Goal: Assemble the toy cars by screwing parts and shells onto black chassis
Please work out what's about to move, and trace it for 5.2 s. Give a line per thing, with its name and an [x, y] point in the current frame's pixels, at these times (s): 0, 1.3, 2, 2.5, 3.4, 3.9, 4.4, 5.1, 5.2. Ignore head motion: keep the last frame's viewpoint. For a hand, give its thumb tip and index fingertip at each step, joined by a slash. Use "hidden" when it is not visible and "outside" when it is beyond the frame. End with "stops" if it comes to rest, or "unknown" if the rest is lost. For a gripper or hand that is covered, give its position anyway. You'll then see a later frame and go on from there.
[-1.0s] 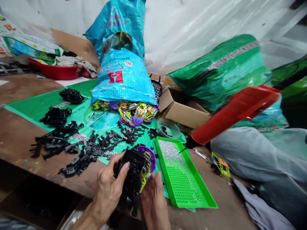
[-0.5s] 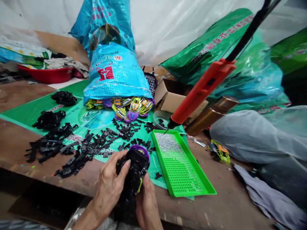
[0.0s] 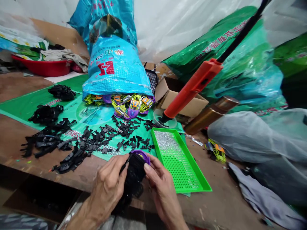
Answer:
black toy car chassis with purple and yellow shell: [132, 179] [132, 188] [111, 181] [109, 174] [106, 181] [36, 199] [13, 196] [62, 187] [68, 186]
left hand: [125, 166]/[132, 157] [127, 190]/[128, 171] [111, 157]/[122, 159] [105, 146]/[124, 153] [102, 157]/[123, 162] [39, 172]/[57, 176] outside/[38, 169] unknown
right hand: [145, 164]/[142, 154] [141, 168]/[142, 172] [142, 145]/[139, 143] [147, 145]/[144, 143] [135, 149]/[133, 149] [91, 140]/[89, 145] [71, 149]/[69, 153] [110, 160]/[116, 167] [113, 163]/[116, 164]

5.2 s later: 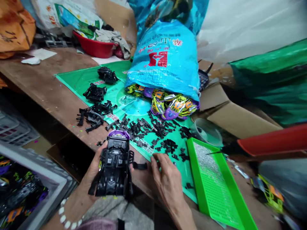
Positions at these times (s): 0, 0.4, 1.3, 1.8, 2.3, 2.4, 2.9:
black toy car chassis with purple and yellow shell: [115, 166] [119, 169] [142, 198] [147, 208] [149, 210] [149, 210] [155, 221]
curved black plastic end plate: [140, 166] [145, 167] [160, 169] [165, 177] [159, 176] [160, 175] [169, 187]
left hand: [109, 143]/[129, 151] [113, 145]/[131, 154] [144, 169]/[158, 173] [148, 178]/[158, 173] [151, 178]/[162, 173] [150, 180]/[160, 172] [161, 189]/[173, 192]
right hand: [150, 159]/[150, 160] [140, 167]/[134, 163] [163, 165]/[164, 168] [170, 169]/[173, 177] [166, 171]/[173, 159] [164, 171]/[160, 171] [164, 192]/[159, 170]

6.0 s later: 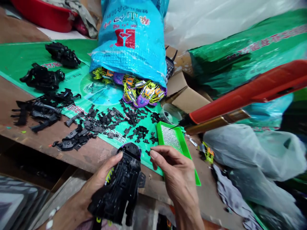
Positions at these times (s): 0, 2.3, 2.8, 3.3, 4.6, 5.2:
black toy car chassis with purple and yellow shell: [121, 185] hidden [122, 182] [121, 182] hidden [40, 142]
curved black plastic end plate: [132, 151] hidden [130, 148] [131, 147] hidden [34, 107]
right hand: [152, 152]/[151, 152] [141, 165]/[135, 170] [137, 162]/[136, 169] [136, 160]/[132, 162] [139, 147]/[136, 146] [117, 136]/[114, 135]

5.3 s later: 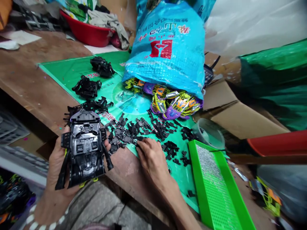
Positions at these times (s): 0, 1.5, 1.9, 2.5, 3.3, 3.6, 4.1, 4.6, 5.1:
black toy car chassis with purple and yellow shell: [85, 148] [136, 159] [136, 161] [140, 161] [143, 161] [140, 162] [145, 163] [145, 157] [147, 158]
curved black plastic end plate: [84, 117] [130, 126] [131, 127] [134, 127] [137, 128] [136, 131] [141, 130] stops
small black plastic clip: hidden hidden hidden hidden hidden hidden hidden [182, 157] [155, 178]
left hand: [72, 128]/[92, 120] [128, 141]/[146, 146] [128, 141]/[148, 150] unknown

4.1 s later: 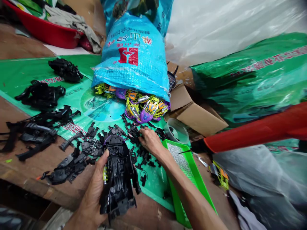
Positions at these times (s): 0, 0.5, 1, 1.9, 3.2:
black toy car chassis with purple and yellow shell: [119, 176] [118, 170] [119, 170] [118, 170] [140, 207]
curved black plastic end plate: [114, 140] [113, 139] [114, 140] [115, 141] [147, 165]
small black plastic clip: hidden [150, 164] [125, 195] hidden hidden
left hand: [113, 154]/[126, 155] [108, 149]/[119, 147] [110, 151]/[121, 146] [110, 153]/[123, 152] [137, 173]/[147, 174]
right hand: [136, 138]/[138, 134] [154, 163]/[152, 160] [129, 203]/[122, 199] [125, 206]/[114, 211] [161, 180]/[153, 163]

